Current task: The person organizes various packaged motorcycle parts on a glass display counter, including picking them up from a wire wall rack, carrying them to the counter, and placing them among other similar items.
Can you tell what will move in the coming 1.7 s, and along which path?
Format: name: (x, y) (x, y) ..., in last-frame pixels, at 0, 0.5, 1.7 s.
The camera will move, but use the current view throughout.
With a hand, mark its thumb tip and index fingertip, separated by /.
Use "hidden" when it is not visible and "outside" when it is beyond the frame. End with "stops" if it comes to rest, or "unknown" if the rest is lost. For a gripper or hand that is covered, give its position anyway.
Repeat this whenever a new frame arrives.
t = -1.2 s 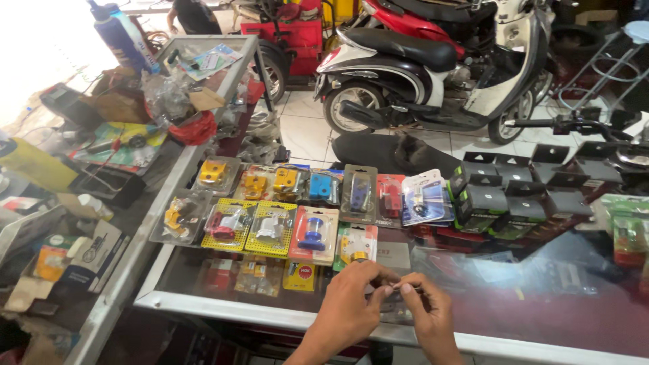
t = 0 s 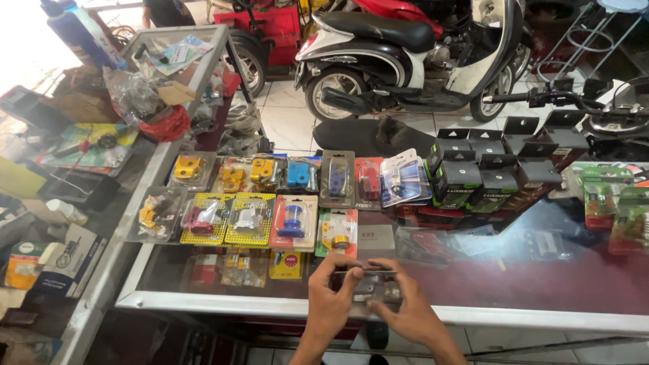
blue KNZ blister pack with silver part: (367, 280) (381, 247) (384, 249)
left hand: (361, 268)/(357, 264) (368, 283)/(354, 250) (347, 274)/(351, 245)
right hand: (370, 300)/(375, 266) (384, 261)/(399, 238) (388, 280)/(389, 234)

